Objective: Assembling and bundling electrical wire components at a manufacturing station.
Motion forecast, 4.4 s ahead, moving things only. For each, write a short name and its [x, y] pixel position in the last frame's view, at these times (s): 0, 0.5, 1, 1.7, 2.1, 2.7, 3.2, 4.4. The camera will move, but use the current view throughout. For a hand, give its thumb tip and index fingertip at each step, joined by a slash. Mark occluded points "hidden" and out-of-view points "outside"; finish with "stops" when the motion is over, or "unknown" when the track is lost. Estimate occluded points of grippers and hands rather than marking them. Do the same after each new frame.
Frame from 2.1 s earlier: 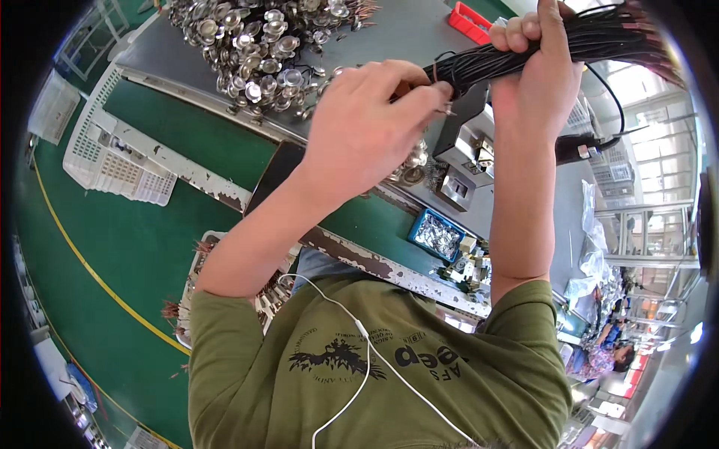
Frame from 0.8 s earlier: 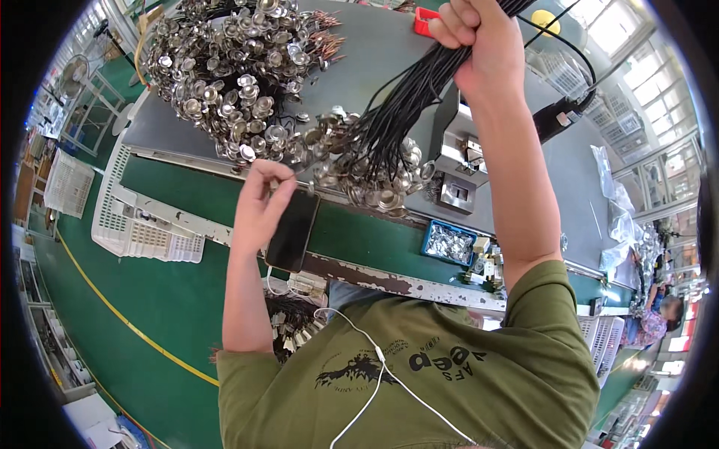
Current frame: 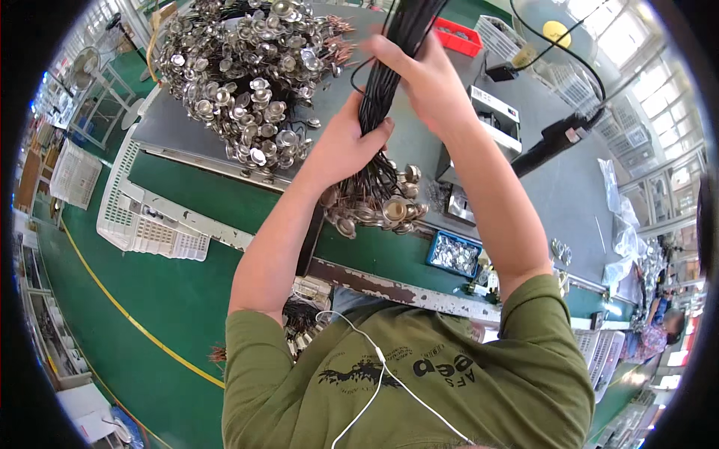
bundle of black wires with metal caps and copper tips: [382, 84] [376, 86] [373, 83] [367, 100] [371, 117] [366, 98] [378, 102] [390, 96]
left hand: [390, 123]/[379, 105] [375, 120]/[362, 102] [378, 123]/[362, 102] [369, 134]/[362, 109] [354, 140]/[344, 112] [373, 127]/[354, 117] [394, 132]/[385, 101] [374, 180]/[363, 162]
right hand: [376, 44]/[389, 17] [365, 99]/[378, 89] [357, 102]/[353, 72] [286, 123]/[279, 96] [276, 181]/[253, 160] [363, 28]/outside [360, 25]/[364, 31] [389, 33]/[401, 31]

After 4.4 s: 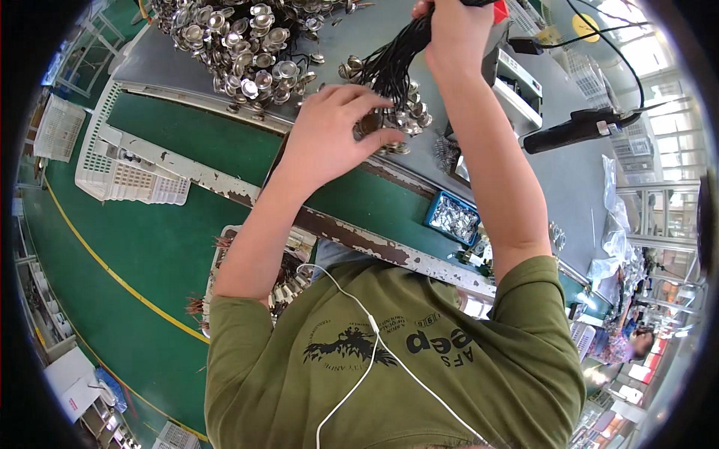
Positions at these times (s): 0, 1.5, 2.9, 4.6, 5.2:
bundle of black wires with metal caps and copper tips: [418, 34] [411, 41] [437, 16] [421, 16] [452, 18]
left hand: [382, 124]/[372, 103] [344, 118]/[361, 105] [342, 81]/[336, 90] [387, 84]/[354, 80] [326, 95]/[336, 69]

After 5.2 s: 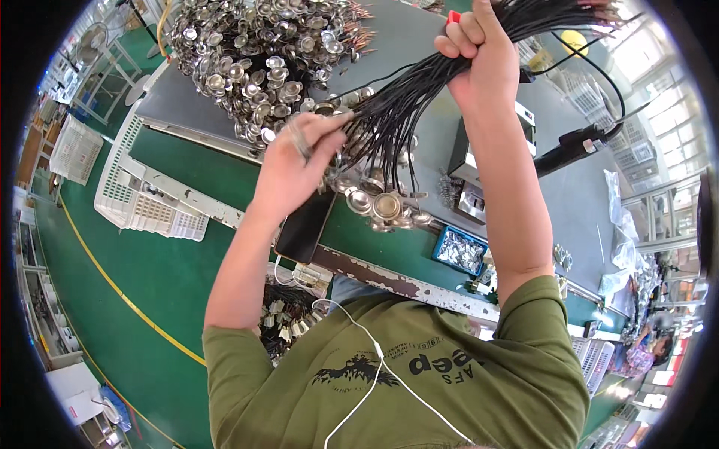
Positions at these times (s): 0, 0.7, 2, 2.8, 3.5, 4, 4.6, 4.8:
bundle of black wires with metal caps and copper tips: [440, 70] [437, 63] [333, 88] [456, 121] [465, 127] [460, 115] [420, 73] [419, 61]
left hand: [339, 144]/[346, 120] [263, 149]/[273, 111] outside [387, 123]/[384, 89] [314, 107]/[352, 98] [334, 142]/[357, 113] [318, 118]/[313, 102] [342, 119]/[338, 98]
right hand: outside/[477, 13] outside/[502, 27] [344, 183]/[347, 124] [479, 50]/[456, 18] [544, 54]/[540, 30] [490, 45]/[486, 27] [391, 45]/[403, 42] [384, 66]/[394, 70]

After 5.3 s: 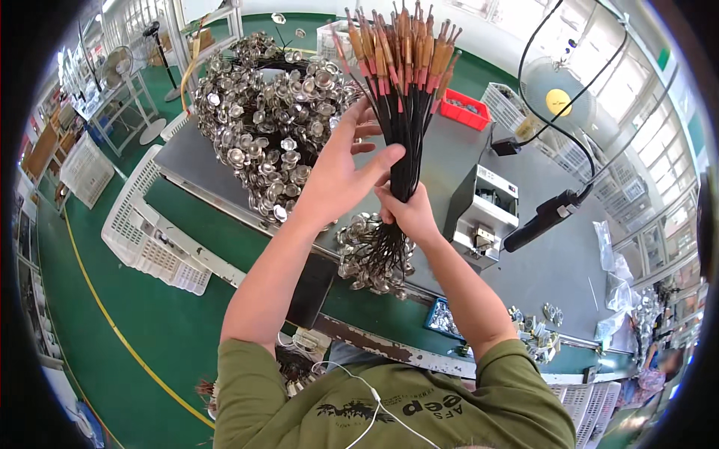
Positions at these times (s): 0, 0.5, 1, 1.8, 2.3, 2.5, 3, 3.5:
bundle of black wires with metal caps and copper tips: [404, 168] [409, 164] [407, 165] [411, 169] [411, 169] [410, 170] [414, 173] [416, 184]
left hand: [398, 150]/[366, 102] [395, 122]/[386, 103] [384, 123]/[382, 105] [416, 134]/[408, 118] [414, 131]/[406, 120] [406, 126]/[404, 117] [406, 122]/[398, 107] [385, 117]/[381, 113]
right hand: [376, 190]/[378, 185] [380, 193]/[380, 189] [379, 194]/[379, 188] [384, 201]/[381, 191] [385, 201]/[379, 189] [386, 200]/[378, 187] [389, 215]/[371, 190] [408, 217]/[376, 179]

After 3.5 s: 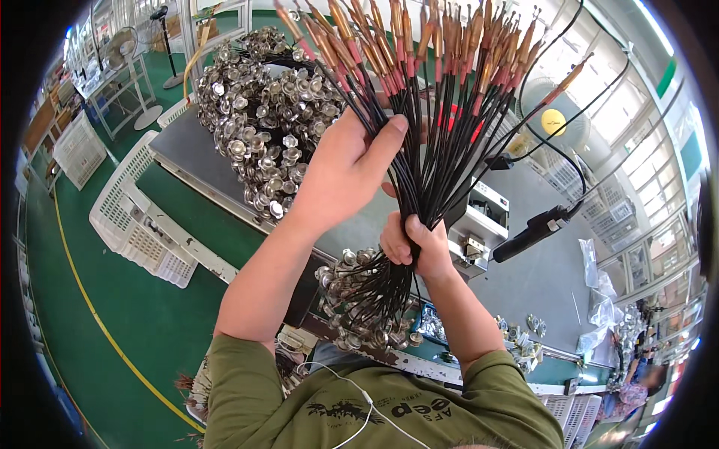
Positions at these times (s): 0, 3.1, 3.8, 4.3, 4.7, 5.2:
bundle of black wires with metal caps and copper tips: [420, 191] [454, 147] [475, 135] [441, 170] [435, 182] [449, 198]
single black wire with metal cap and copper tip: hidden [357, 258] [154, 264] [336, 164] [331, 147] [275, 146]
left hand: [399, 124]/[394, 120] [352, 273]/[350, 257] [159, 299]/[170, 288] [344, 167]/[353, 160] [296, 124]/[333, 132] [178, 107]/[205, 84]
right hand: [411, 221]/[380, 183] [483, 105]/[479, 119] [493, 98]/[486, 120] [410, 177]/[407, 177] [396, 206]/[400, 194] [420, 213]/[423, 209]

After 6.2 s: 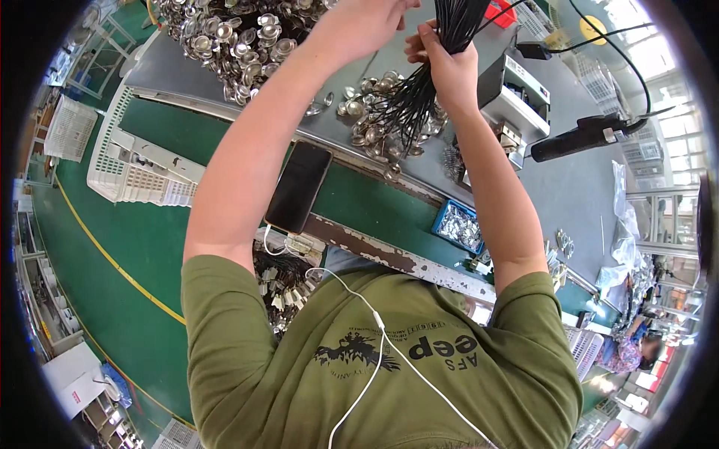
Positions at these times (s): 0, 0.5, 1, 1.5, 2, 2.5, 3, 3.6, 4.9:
bundle of black wires with metal caps and copper tips: [454, 34] [445, 22] [426, 11] [419, 31] [419, 19] [432, 15] [413, 20] [413, 28] [401, 34]
left hand: [403, 0]/[393, 4] [425, 4]/outside outside outside outside outside [484, 0]/outside outside outside
right hand: [421, 28]/[420, 30] [419, 23]/[419, 34] [382, 70]/[392, 72] [384, 128]/[370, 120] [363, 74]/[371, 56] [374, 98]/[371, 91] [364, 36]/[375, 40] [371, 64]/[362, 53] [365, 74]/[352, 65]

